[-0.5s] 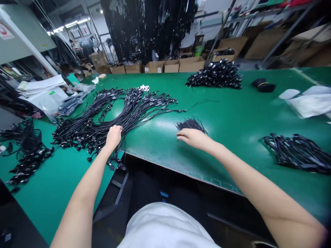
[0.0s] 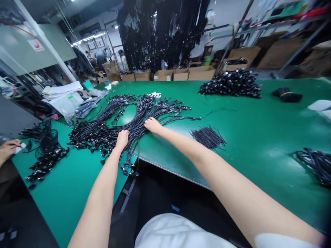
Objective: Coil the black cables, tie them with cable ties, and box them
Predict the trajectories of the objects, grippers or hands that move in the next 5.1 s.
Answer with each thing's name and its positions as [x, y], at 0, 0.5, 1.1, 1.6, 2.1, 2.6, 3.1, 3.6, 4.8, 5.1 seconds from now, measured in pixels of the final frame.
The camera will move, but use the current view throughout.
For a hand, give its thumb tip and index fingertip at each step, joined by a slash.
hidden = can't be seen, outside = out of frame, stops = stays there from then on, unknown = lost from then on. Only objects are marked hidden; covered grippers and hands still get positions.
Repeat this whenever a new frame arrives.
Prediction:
black cable with connectors: [137, 132] [146, 124] [163, 125] [190, 159] [172, 137] [174, 134] [202, 156] [202, 161] [210, 169] [210, 168]
left hand: [128, 132]/[130, 132] [139, 143]/[141, 144] [115, 140]/[118, 144] [184, 159]/[188, 159] [150, 133]/[158, 132] [153, 134]/[160, 127] [197, 161]/[200, 167] [190, 155]/[187, 169] [207, 160]/[210, 170] [207, 162]/[210, 173]
right hand: [147, 126]/[146, 127] [154, 105]/[152, 106] [217, 113]/[210, 109] [214, 181]/[216, 185] [232, 157]/[222, 155] [237, 159]/[228, 156] [210, 155]/[207, 157] [220, 147]/[207, 152] [214, 140]/[206, 147] [219, 143]/[208, 150]

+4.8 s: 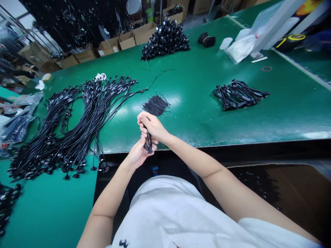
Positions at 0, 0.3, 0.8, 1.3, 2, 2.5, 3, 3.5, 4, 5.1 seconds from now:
black cable with connectors: [148, 141] [146, 141] [150, 143] [154, 144] [140, 131] [147, 130] [144, 129] [154, 132] [152, 146] [139, 147]
thin black twist tie: hidden hidden hidden hidden [165, 103] [143, 133] [142, 131] hidden hidden hidden
left hand: [145, 134]/[153, 139] [144, 136]/[151, 143] [151, 139]/[154, 146] [155, 143]/[156, 149] [141, 133]/[144, 137] [146, 132]/[148, 130] [145, 132]/[147, 130] [149, 140]/[152, 141] [155, 145]/[153, 149] [139, 139]/[146, 140]
right hand: [139, 115]/[141, 123] [142, 117]/[142, 125] [143, 118]/[145, 122] [147, 123]/[148, 129] [167, 104]/[168, 104] [155, 131]/[157, 134] [154, 132]/[156, 135] [150, 143]/[149, 143] [158, 146]/[161, 151] [143, 145]/[150, 148]

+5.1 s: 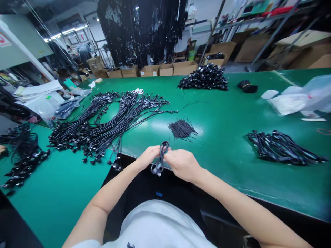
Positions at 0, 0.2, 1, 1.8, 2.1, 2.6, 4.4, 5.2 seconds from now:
black cable with connectors: [161, 158] [165, 155] [182, 152] hidden hidden hidden hidden hidden
black cable with connectors: hidden hidden hidden hidden hidden [119, 134] [114, 179] [158, 145]
left hand: [164, 150]/[169, 154] [163, 149]/[168, 156] [188, 153]/[187, 150] [121, 141]/[119, 138] [115, 138]/[113, 133] [114, 140]/[117, 138] [85, 169]/[93, 163] [134, 143]/[143, 139]
right hand: [166, 157]/[170, 163] [166, 152]/[172, 159] [184, 159]/[182, 152] [201, 138]/[199, 138] [141, 136]/[138, 137] [126, 129]/[121, 130] [134, 168]/[136, 168] [219, 152]/[210, 148]

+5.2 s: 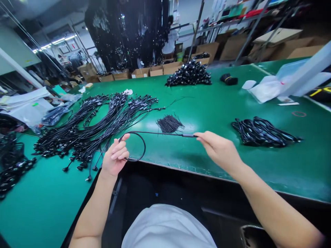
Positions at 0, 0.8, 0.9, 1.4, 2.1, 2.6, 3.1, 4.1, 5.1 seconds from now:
black cable with connectors: [141, 139] [159, 148] [157, 145] [158, 149] [156, 152] [157, 156] [159, 154] [139, 143] [161, 155]
left hand: [117, 139]/[125, 134] [154, 148]/[159, 153] [149, 144]/[153, 148] [150, 150]/[154, 153] [147, 149]/[153, 151] [147, 150]/[154, 151] [150, 151]/[156, 151] [117, 141]/[123, 134] [162, 162]/[167, 162]
right hand: [199, 140]/[192, 138] [169, 144]/[166, 145] [170, 142]/[164, 144] [169, 137]/[169, 147] [161, 150]/[160, 140] [168, 151]/[166, 146] [173, 149]/[171, 150] [185, 149]/[182, 150] [165, 157]/[169, 161]

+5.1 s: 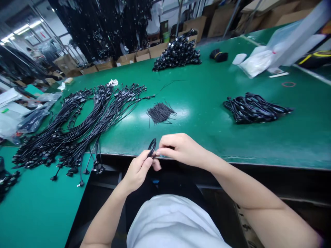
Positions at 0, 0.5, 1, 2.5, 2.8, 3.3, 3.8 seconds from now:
black cable with connectors: [152, 149] [156, 152] [156, 150] [142, 140] [159, 149] [163, 144] [144, 143]
left hand: [153, 157]/[159, 156] [146, 149]/[149, 162] [159, 157]/[160, 154] [146, 141]/[149, 146] [159, 147]/[165, 155] [165, 152]/[165, 162] [148, 144]/[149, 149]
right hand: [155, 151]/[161, 155] [160, 136]/[158, 145] [157, 131]/[152, 135] [152, 146]/[152, 141] [157, 132]/[159, 149] [155, 146]/[157, 147] [171, 109]/[172, 110]

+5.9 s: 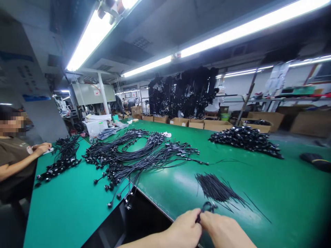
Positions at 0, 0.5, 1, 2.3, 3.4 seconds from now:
black cable with connectors: [206, 210] [216, 214] [216, 218] [222, 230] outside
left hand: [203, 226]/[209, 224] [210, 238]/outside [214, 240]/outside [218, 227]/outside [156, 173]/[155, 167]
right hand: [206, 222]/[201, 226] [218, 212]/[225, 232] [217, 214]/[224, 229] [221, 209]/[223, 205] outside

